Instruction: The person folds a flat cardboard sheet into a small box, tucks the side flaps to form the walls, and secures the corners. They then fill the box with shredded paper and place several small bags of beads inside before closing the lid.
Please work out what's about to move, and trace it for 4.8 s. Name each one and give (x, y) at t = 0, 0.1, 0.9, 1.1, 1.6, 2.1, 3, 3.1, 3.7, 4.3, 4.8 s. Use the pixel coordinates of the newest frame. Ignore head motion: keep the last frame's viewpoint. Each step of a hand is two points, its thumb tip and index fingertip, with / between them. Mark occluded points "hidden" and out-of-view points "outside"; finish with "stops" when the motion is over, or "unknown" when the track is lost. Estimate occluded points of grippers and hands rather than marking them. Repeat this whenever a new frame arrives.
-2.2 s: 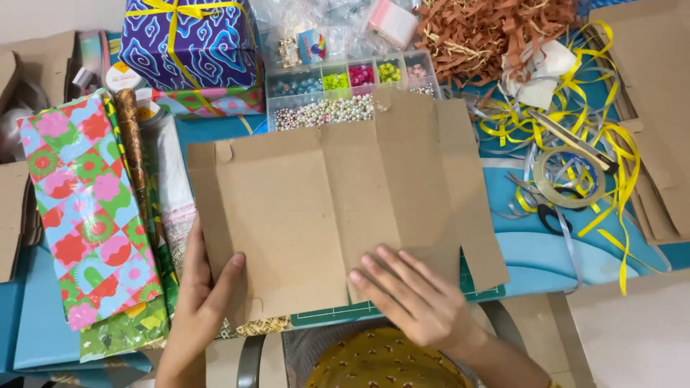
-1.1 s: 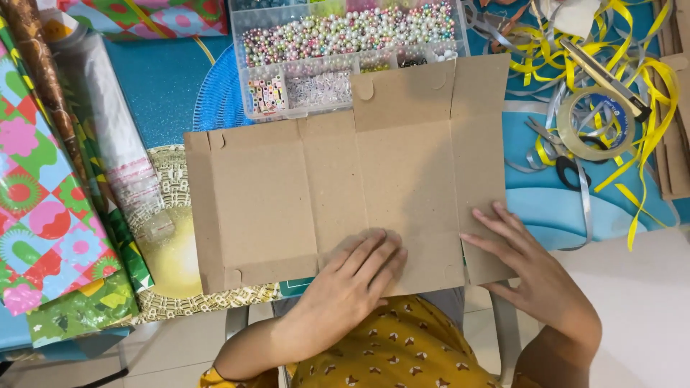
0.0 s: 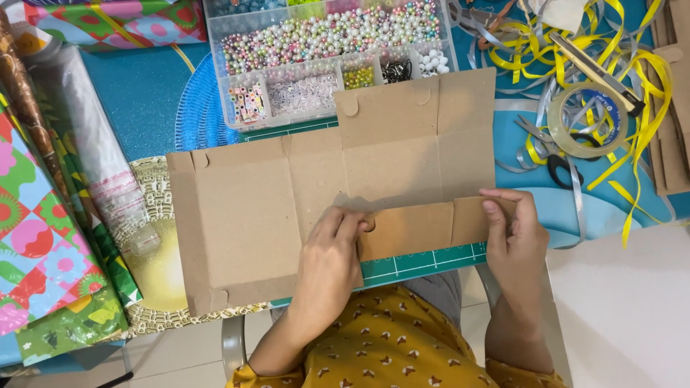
left hand: (355, 227)/(364, 227) (354, 223)/(367, 209) (438, 282)/(435, 215) (436, 280)/(420, 202) (432, 274)/(416, 202) (434, 285)/(419, 205) (350, 254)/(329, 232) (349, 254)/(326, 240) (309, 266)/(287, 254) (348, 316)/(312, 265) (245, 291)/(238, 296)
right hand: (489, 204)/(489, 195) (487, 204)/(490, 195) (450, 214)/(487, 167) (449, 207)/(477, 158) (408, 245)/(410, 183) (428, 280)/(427, 212) (381, 274)/(371, 205) (361, 261)/(366, 188) (346, 261)/(357, 180) stops

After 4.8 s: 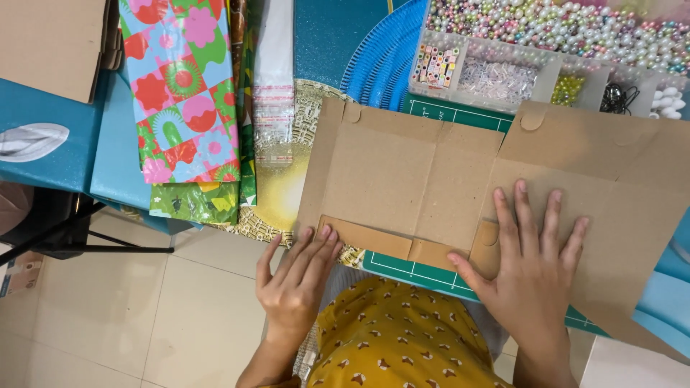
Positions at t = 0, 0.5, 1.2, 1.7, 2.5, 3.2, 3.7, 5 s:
brown cardboard box blank: (479, 199) (479, 202) (478, 198) (484, 199) (476, 204) (479, 203) (478, 203) (476, 219)
left hand: (340, 241)/(335, 243) (337, 223)/(287, 177) (337, 221)/(339, 126) (295, 226)/(340, 152) (363, 210)/(355, 154) (349, 136)/(378, 97) (361, 175)/(382, 138) (429, 274)/(474, 168)
right hand: (448, 258)/(500, 191) (449, 258)/(500, 193) (446, 257)/(500, 192) (448, 259)/(501, 193) (444, 264)/(493, 196) (447, 261)/(496, 197) (445, 263)/(496, 197) (446, 259)/(491, 217)

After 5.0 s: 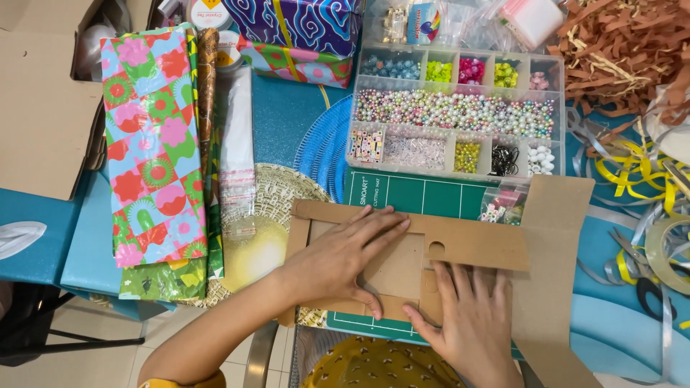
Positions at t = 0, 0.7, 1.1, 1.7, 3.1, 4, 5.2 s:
brown cardboard box blank: (420, 266) (423, 268) (427, 269) (424, 268) (416, 273) (412, 273) (404, 273)
left hand: (384, 321)/(408, 223) (411, 325)/(424, 225) (413, 329)/(432, 228) (446, 307)/(455, 241) (471, 309)/(484, 264) (484, 323)/(502, 274) (468, 320)/(472, 267)
right hand: (405, 306)/(438, 263) (435, 349)/(438, 296) (538, 324)/(553, 284) (546, 344)/(553, 302) (536, 307)/(613, 227) (534, 288)/(550, 262) (472, 296)/(488, 248)

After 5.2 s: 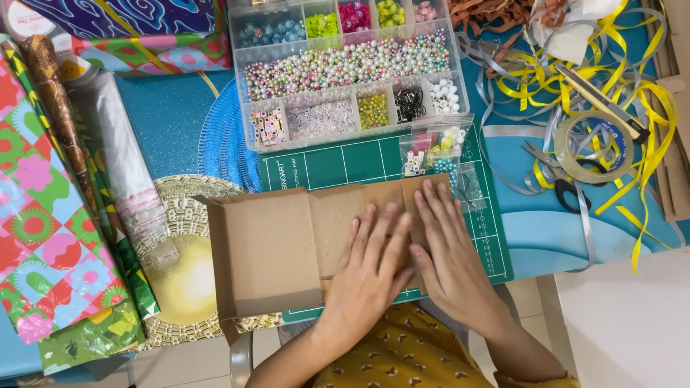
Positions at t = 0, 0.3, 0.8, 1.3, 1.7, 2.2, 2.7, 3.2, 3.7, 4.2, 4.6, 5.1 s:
small bag of turquoise beads: (445, 168) (445, 168) (447, 167) (453, 161) (449, 148) (454, 172) stops
left hand: (419, 268)/(406, 218) (416, 270)/(418, 222) (437, 304)/(414, 222) (436, 300)/(416, 222) (436, 290)/(414, 217) (428, 298)/(404, 233) (367, 287)/(330, 204) (370, 288)/(336, 212) (268, 310)/(207, 230) (262, 297)/(227, 210) (262, 298)/(233, 219) (285, 299)/(243, 225)
right hand: (413, 245)/(417, 194) (468, 175)/(471, 155) (455, 152)/(466, 150) (462, 146)/(457, 142) (463, 131)/(469, 118) (403, 262)/(406, 206) (379, 291)/(388, 212) (367, 294)/(355, 211) stops

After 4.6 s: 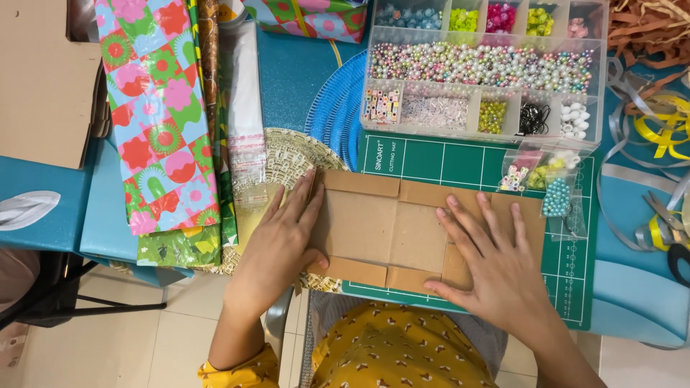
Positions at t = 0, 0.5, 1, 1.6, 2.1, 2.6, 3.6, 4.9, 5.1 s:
brown cardboard box blank: (420, 237) (421, 236) (423, 240) (420, 240) (422, 242) (416, 245) (454, 250) (440, 259) (440, 260)
left hand: (322, 263)/(323, 182) (349, 270)/(333, 190) (319, 214)/(318, 207) (327, 215)/(299, 222) (343, 218)/(325, 217) (339, 216)/(324, 210) (458, 252)/(436, 179) (453, 269)/(458, 218) (449, 271)/(457, 216)
right hand: (423, 289)/(439, 209) (424, 288)/(440, 209) (424, 291)/(441, 211) (418, 291)/(437, 212) (403, 289)/(416, 218) (379, 280)/(400, 200) (471, 244)/(460, 226) (453, 261)/(470, 213) (454, 274)/(469, 226)

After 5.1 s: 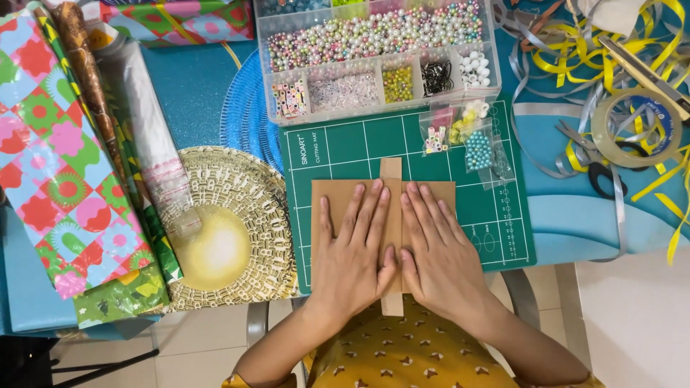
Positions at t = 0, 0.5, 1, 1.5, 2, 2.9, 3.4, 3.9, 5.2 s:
brown cardboard box blank: (384, 237) (380, 245) (359, 229) (341, 241) (342, 222) (344, 218) (337, 218) (334, 217) (328, 216)
left hand: (395, 245)/(388, 191) (391, 352)/(360, 231) (283, 299)/(219, 248) (206, 380)/(166, 345) (266, 316)/(244, 259) (419, 270)/(416, 258) (419, 272)/(434, 259) (415, 271)/(432, 255) (420, 268)/(443, 254)
right hand: (401, 247)/(402, 197) (400, 312)/(426, 231) (463, 252)/(488, 196) (503, 258)/(523, 218) (491, 252)/(497, 219) (490, 261)/(495, 248) (486, 267)/(463, 257) (451, 269)/(454, 264) (450, 275)/(454, 283)

